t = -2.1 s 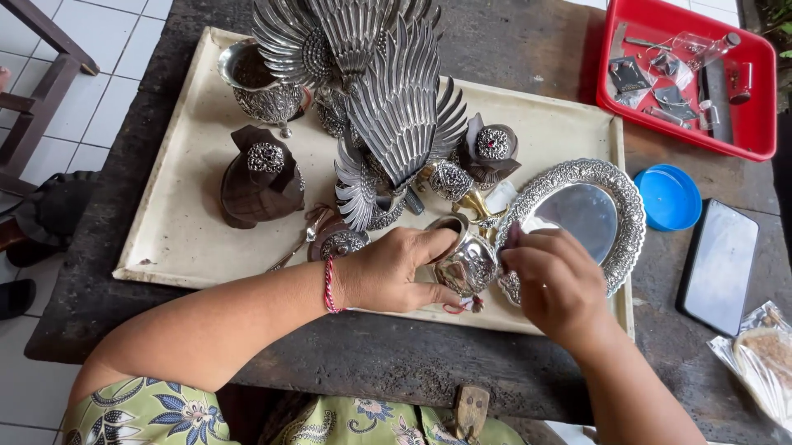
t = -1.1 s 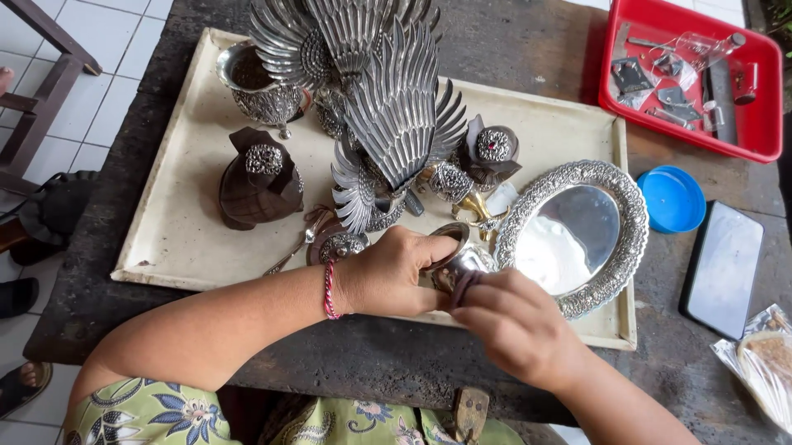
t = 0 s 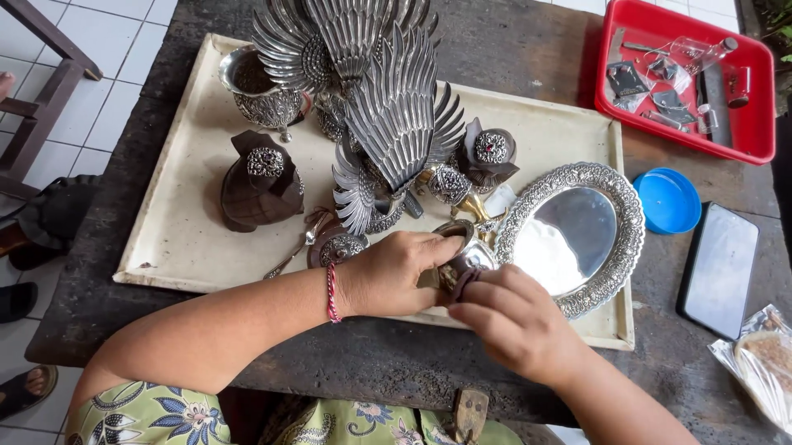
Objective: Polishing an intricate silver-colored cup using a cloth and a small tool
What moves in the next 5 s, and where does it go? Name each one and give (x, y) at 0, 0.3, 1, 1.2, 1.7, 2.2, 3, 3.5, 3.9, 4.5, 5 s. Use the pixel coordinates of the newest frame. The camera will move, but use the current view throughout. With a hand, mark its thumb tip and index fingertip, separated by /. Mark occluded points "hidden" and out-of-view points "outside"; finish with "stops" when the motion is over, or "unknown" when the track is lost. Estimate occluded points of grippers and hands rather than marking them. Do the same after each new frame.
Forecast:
small dark purple polishing cloth: (464, 283) (486, 262) (481, 263) (482, 255) (479, 263) (471, 273) (492, 254) (472, 280) (487, 266) (492, 255) (472, 262)
left hand: (448, 295)/(464, 252) (459, 311)/(461, 259) (464, 307)/(463, 268) (464, 307)/(463, 264) (464, 309)/(453, 268) (457, 290)/(468, 250) (455, 307)/(470, 255) (463, 319)/(473, 274) (458, 317)/(469, 281) (456, 309)/(459, 266) (460, 307)/(451, 276)
right hand: (480, 330)/(452, 307) (496, 290)/(482, 285) (483, 290)/(467, 283) (492, 283)/(470, 273) (490, 293)/(474, 284) (479, 311)/(460, 292) (489, 263)/(486, 252) (465, 297)/(453, 298) (484, 284)/(490, 275) (492, 272)/(497, 254) (477, 289)/(464, 282)

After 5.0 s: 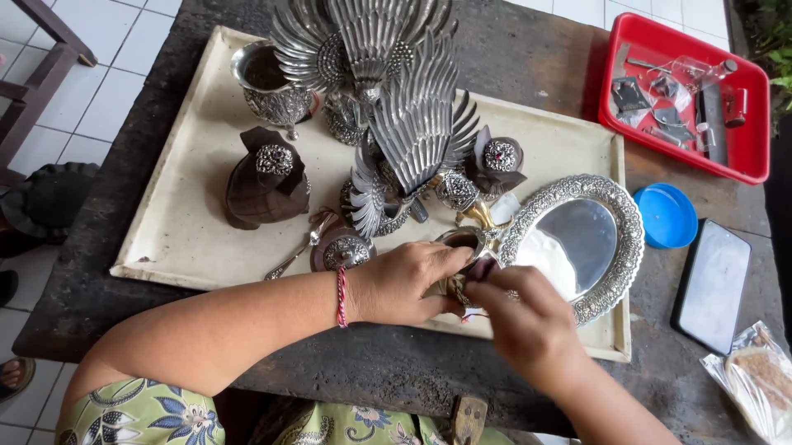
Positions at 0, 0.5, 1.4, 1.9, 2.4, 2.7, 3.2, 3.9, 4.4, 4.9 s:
small ornate silver cup: (462, 260) (462, 260) (466, 263) (468, 261) (476, 275) (476, 280) (470, 273) (467, 263) (465, 265) (467, 272)
small dark purple polishing cloth: (481, 268) (484, 269) (492, 266) (498, 266) (504, 265) (501, 272) (505, 274) (494, 276) (498, 268) (485, 287)
left hand: (465, 312)/(459, 281) (466, 313)/(460, 267) (460, 306)/(458, 263) (464, 312)/(464, 270) (466, 320)/(453, 285) (457, 320)/(456, 288) (450, 311)/(433, 280) (463, 303)/(445, 269) (446, 304)/(455, 266) (470, 320)/(450, 290)
right hand: (486, 295)/(473, 287) (490, 285)/(479, 284) (506, 271)/(499, 274) (493, 279)/(469, 285) (515, 259)/(512, 264) (506, 269)/(514, 272) (519, 278)/(516, 276) (505, 282)/(496, 280) (507, 267)/(506, 267) (511, 305)/(498, 295)

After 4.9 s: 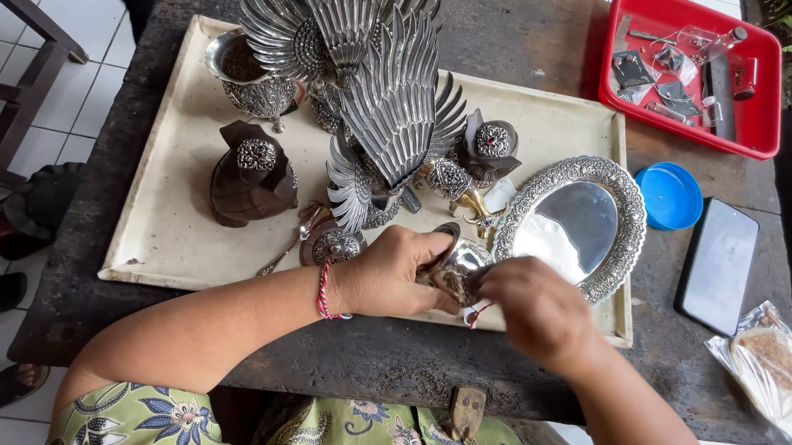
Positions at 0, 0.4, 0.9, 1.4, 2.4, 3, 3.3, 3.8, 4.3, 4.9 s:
small dark purple polishing cloth: (475, 282) (488, 267) (469, 288) (457, 296) (460, 297) (493, 262) (496, 257) (464, 293) (484, 271) (464, 300)
left hand: (463, 315)/(441, 284) (465, 313)/(438, 278) (471, 326)/(455, 291) (469, 324)/(451, 300) (457, 294)/(442, 278) (457, 282)/(450, 265) (458, 291)/(448, 272) (455, 318)/(449, 298) (455, 315)/(439, 294) (451, 303)/(432, 285)
right hand: (502, 299)/(489, 289) (503, 263)/(501, 266) (489, 298)/(470, 296) (481, 299)/(464, 302) (479, 331)/(459, 316) (508, 289)/(490, 276) (503, 256)/(506, 251) (479, 306)/(463, 309) (496, 274)/(484, 280) (491, 340)/(466, 320)

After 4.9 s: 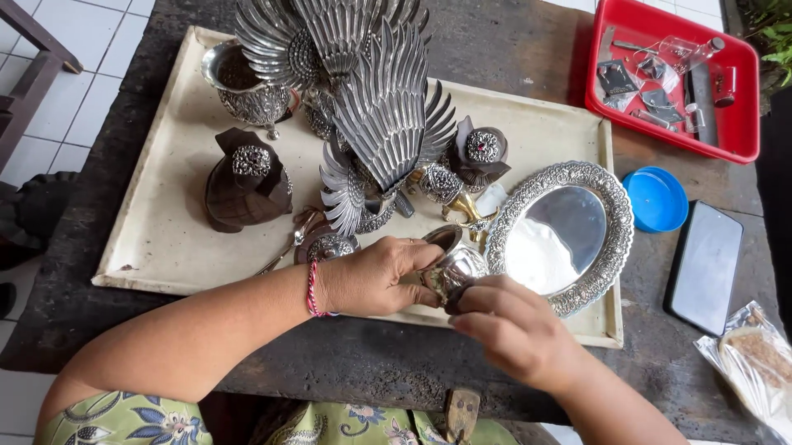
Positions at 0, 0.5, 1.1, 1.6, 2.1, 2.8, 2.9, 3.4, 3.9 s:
small dark purple polishing cloth: (455, 300) (469, 283) (455, 287) (476, 261) (471, 268) (462, 277) (449, 288) (483, 255) (466, 279)
left hand: (444, 304)/(425, 287) (458, 296)/(434, 280) (451, 297)/(438, 275) (458, 310)/(437, 279) (456, 310)/(431, 280) (450, 298)/(432, 273) (448, 296)/(431, 273) (449, 302)/(422, 271) (454, 310)/(439, 289)
right hand: (482, 339)/(458, 319) (482, 304)/(464, 298) (460, 315)/(440, 315) (498, 260)/(493, 271) (491, 286)/(481, 290) (480, 310)/(465, 297) (451, 322)/(444, 314) (503, 266)/(498, 270) (491, 286)/(476, 288)

